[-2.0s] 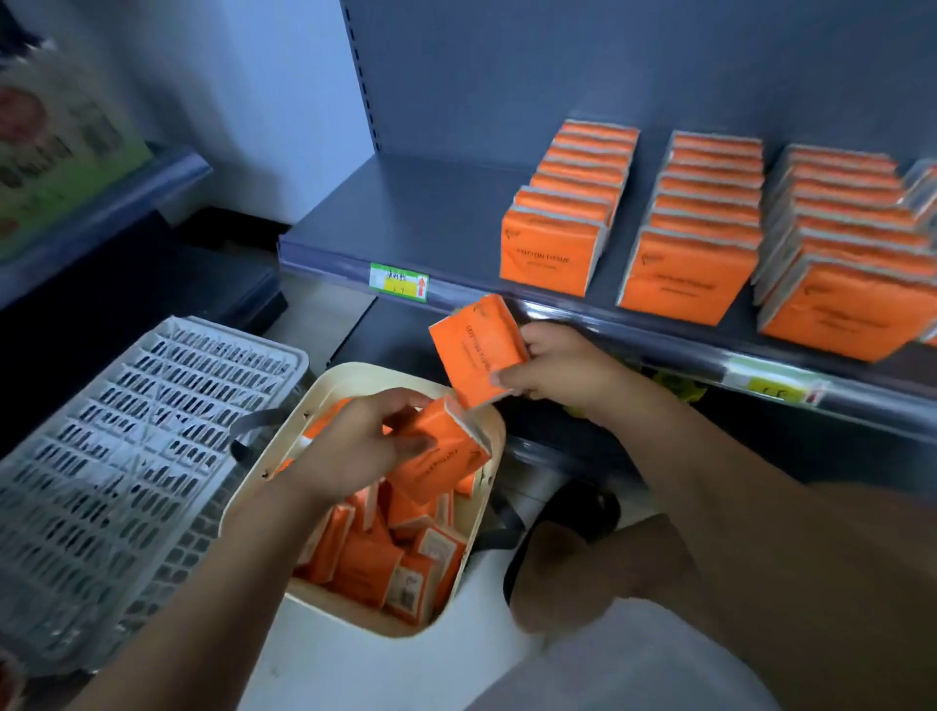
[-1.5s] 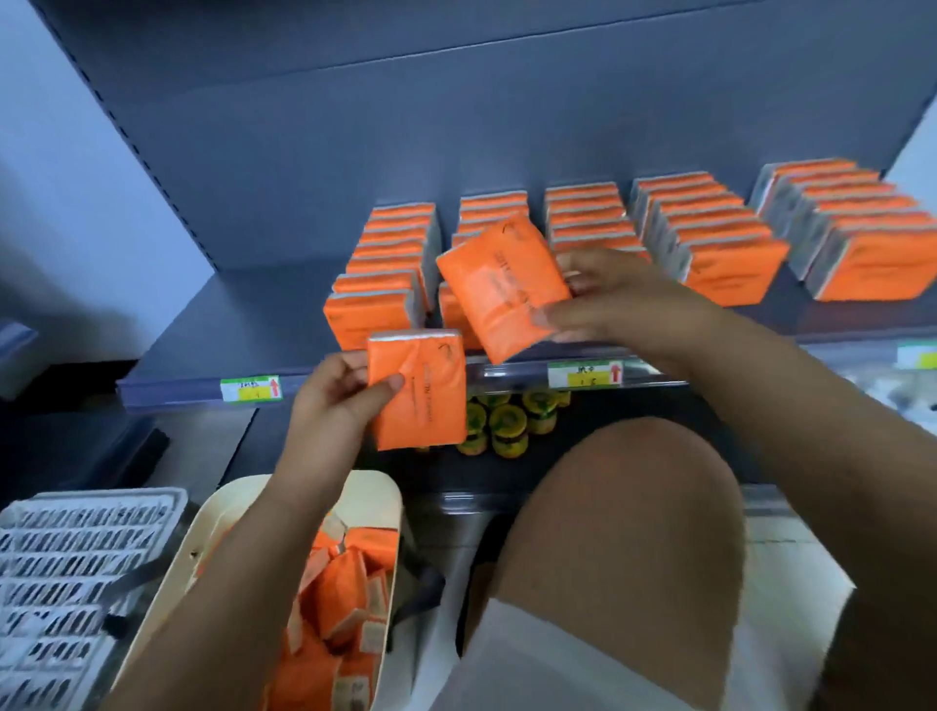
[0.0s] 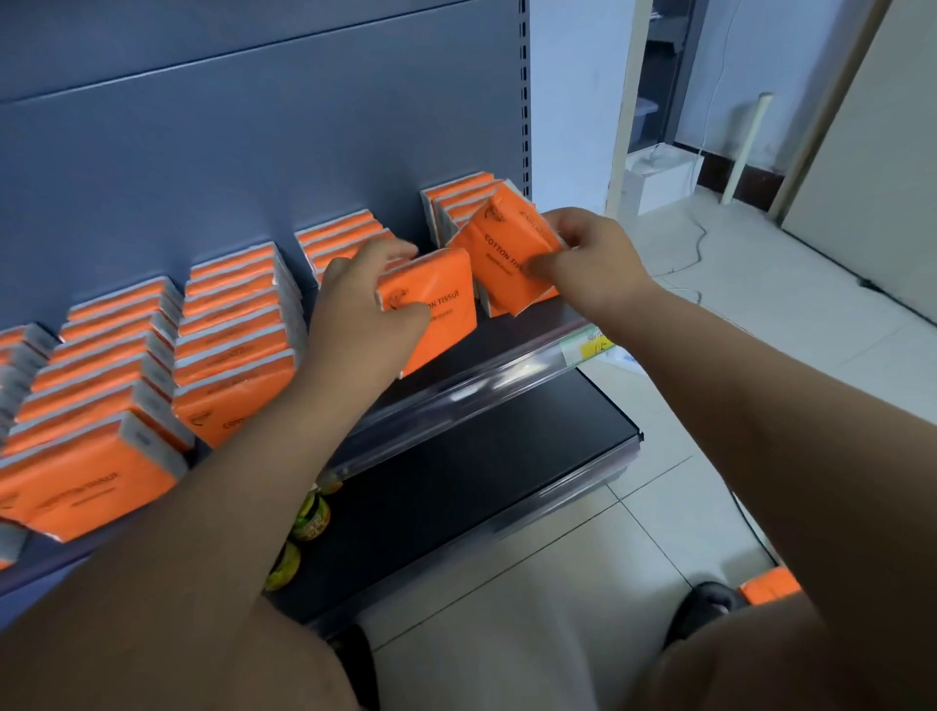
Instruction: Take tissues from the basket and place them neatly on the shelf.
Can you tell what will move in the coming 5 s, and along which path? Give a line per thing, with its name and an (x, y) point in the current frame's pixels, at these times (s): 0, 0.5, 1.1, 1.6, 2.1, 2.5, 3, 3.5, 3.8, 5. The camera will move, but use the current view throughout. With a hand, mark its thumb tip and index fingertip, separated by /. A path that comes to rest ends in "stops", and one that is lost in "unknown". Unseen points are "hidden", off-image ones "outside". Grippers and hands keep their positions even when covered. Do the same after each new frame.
orange tissue pack: (432, 305) (428, 324) stops
orange tissue pack: (507, 249) (526, 268) (519, 281) (532, 294) (526, 292) (562, 249) (521, 291) stops
left hand: (414, 309)/(420, 242) (394, 319)/(404, 286) (390, 333)/(393, 290) (412, 329)/(400, 285) (410, 328)/(404, 293) (411, 321)/(396, 290) (161, 402)/(119, 378) outside outside outside
right hand: (537, 267)/(527, 234) (564, 278)/(546, 245) (567, 288)/(528, 256) (576, 284)/(537, 248) (566, 276)/(544, 243) (511, 299)/(496, 269) (196, 388)/(217, 325) outside outside outside

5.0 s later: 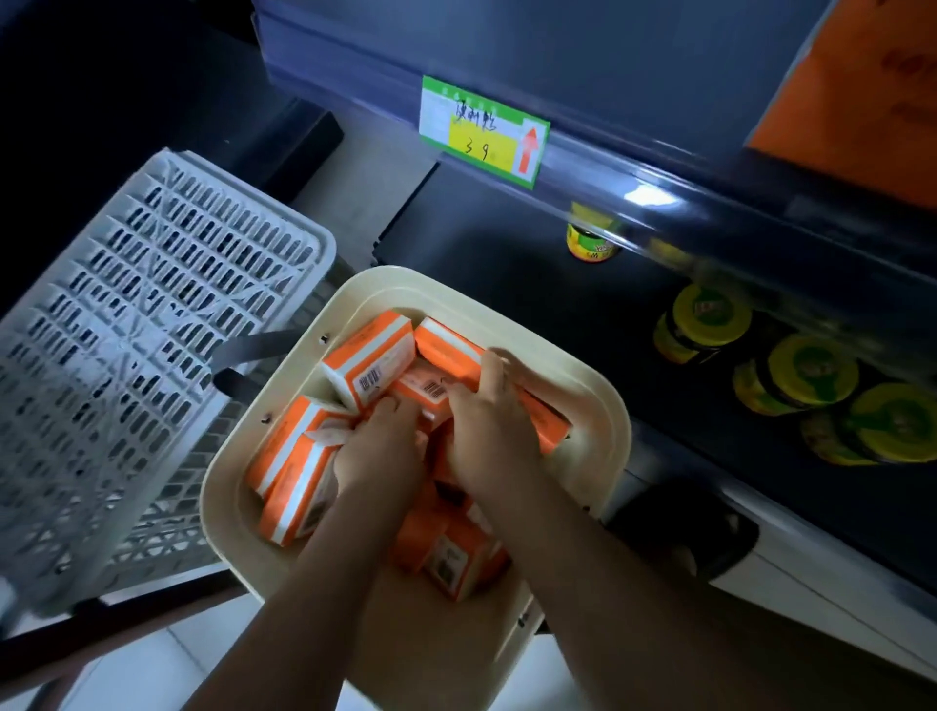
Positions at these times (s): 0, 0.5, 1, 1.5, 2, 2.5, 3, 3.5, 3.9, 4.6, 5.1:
orange tissue pack: hidden (423, 429) (427, 415) outside hidden hidden hidden outside outside outside outside
orange tissue pack: (451, 352) (449, 357) (532, 335) hidden hidden hidden hidden hidden hidden hidden hidden
left hand: (422, 431)/(415, 412) (415, 437)/(426, 396) (390, 397)/(432, 387) unknown
right hand: (449, 411)/(454, 400) (448, 414)/(464, 400) (561, 420)/(605, 377) unknown

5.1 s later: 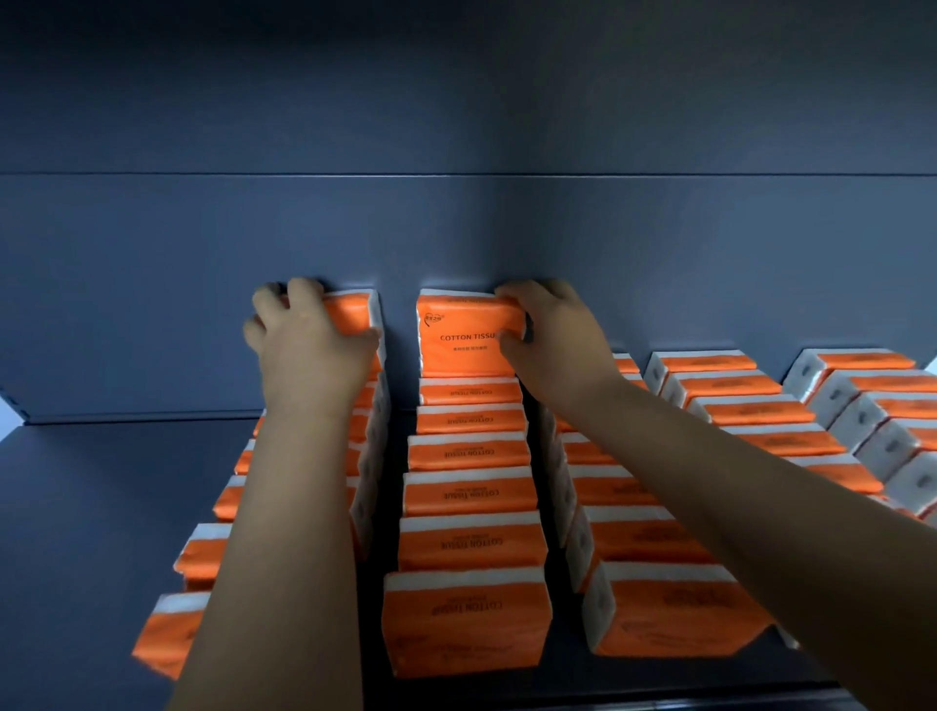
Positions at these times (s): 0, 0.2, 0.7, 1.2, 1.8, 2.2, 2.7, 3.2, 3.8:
orange tissue pack: (351, 323) (353, 321) (326, 334) stops
left hand: (370, 322)/(318, 290) (380, 325)/(317, 290) (372, 328)/(293, 289) outside outside outside outside outside outside
right hand: (512, 332)/(502, 290) (510, 335)/(505, 289) (488, 344)/(495, 300) outside/(117, 577) outside outside outside outside outside

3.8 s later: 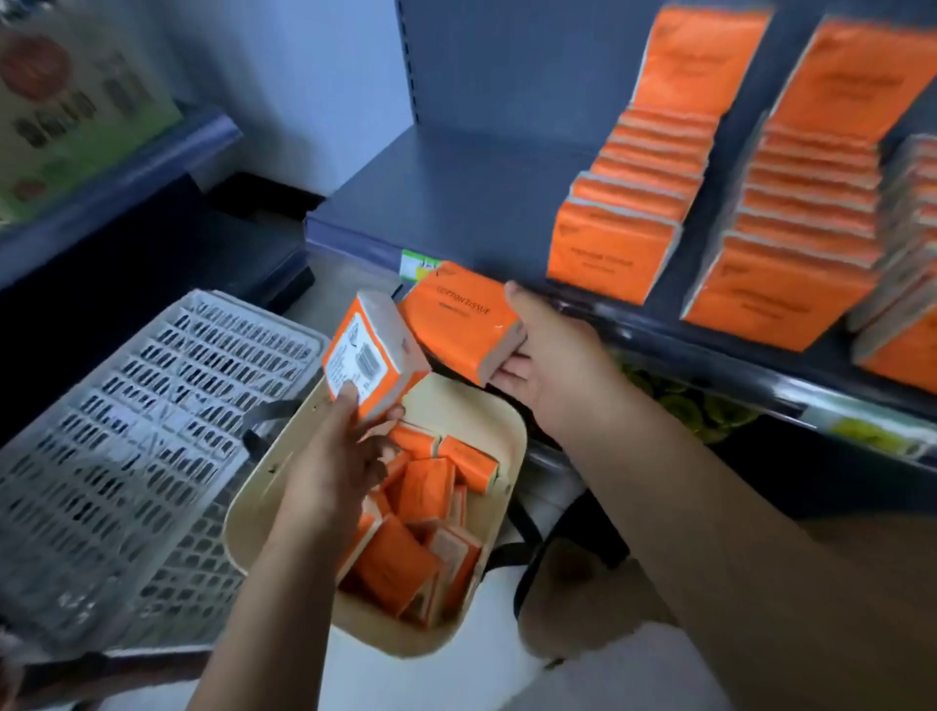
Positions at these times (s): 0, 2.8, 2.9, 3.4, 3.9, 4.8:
orange tissue pack: (373, 356) outside outside outside stops
orange tissue pack: (461, 321) outside outside outside outside outside
left hand: (358, 388)/(388, 389) outside outside outside outside (675, 264)/(614, 204)
right hand: (504, 289)/(496, 320) outside outside outside outside (723, 302)/(718, 241)

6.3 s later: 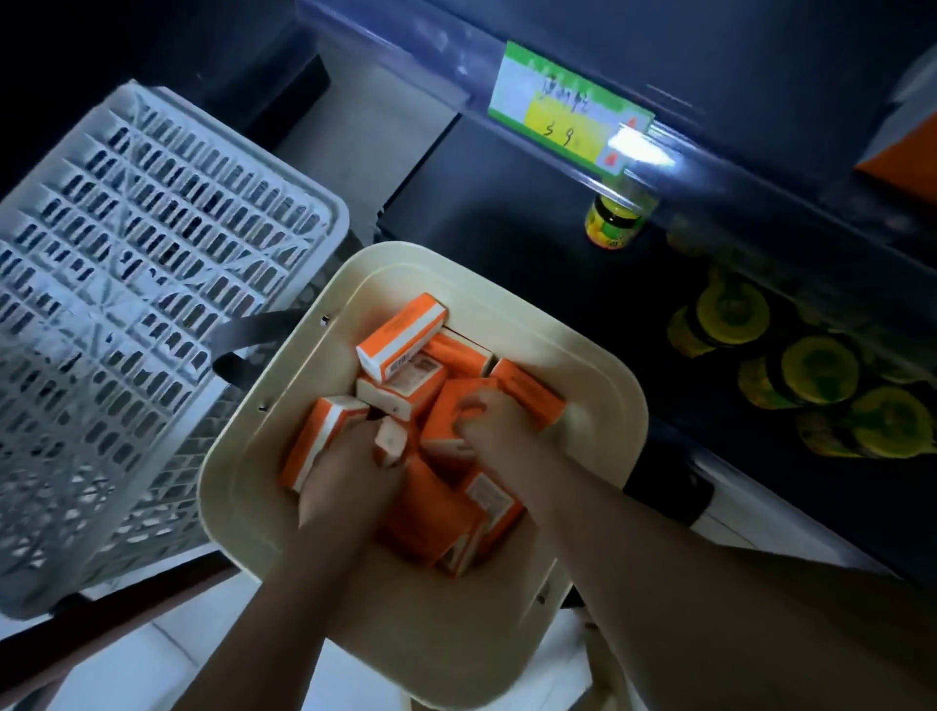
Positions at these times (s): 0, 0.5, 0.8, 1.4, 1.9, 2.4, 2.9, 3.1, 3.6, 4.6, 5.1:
orange tissue pack: (454, 416) (454, 370) (603, 326) hidden hidden hidden hidden hidden hidden hidden hidden
orange tissue pack: (391, 441) (377, 437) (469, 441) hidden hidden hidden hidden hidden hidden hidden hidden
left hand: (401, 437)/(390, 421) (363, 425)/(353, 410) (474, 465)/(471, 418) unknown
right hand: (442, 428)/(448, 410) (485, 419)/(486, 322) (725, 479)/(734, 282) unknown

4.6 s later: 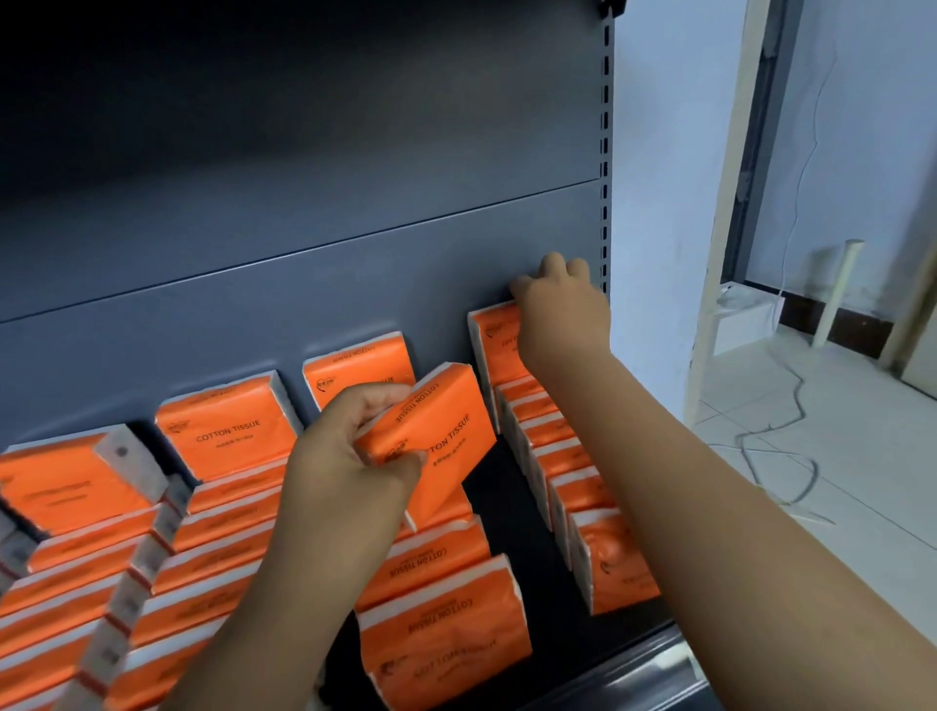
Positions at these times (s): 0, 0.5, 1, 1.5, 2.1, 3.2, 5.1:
orange tissue pack: (499, 343) (512, 306) (512, 306) (512, 306) (512, 306) hidden hidden
orange tissue pack: (432, 440) (382, 390) (474, 345) (532, 346) (536, 353) hidden hidden
left hand: (428, 449)/(425, 390) (376, 405)/(324, 369) (414, 334)/(415, 317) (467, 300)/(482, 334) (465, 322)/(485, 361) unknown
right hand: (543, 323)/(526, 295) (380, 403)/(419, 365) (495, 282)/(512, 305) (563, 288)/(561, 299) (570, 301)/(584, 308) unknown

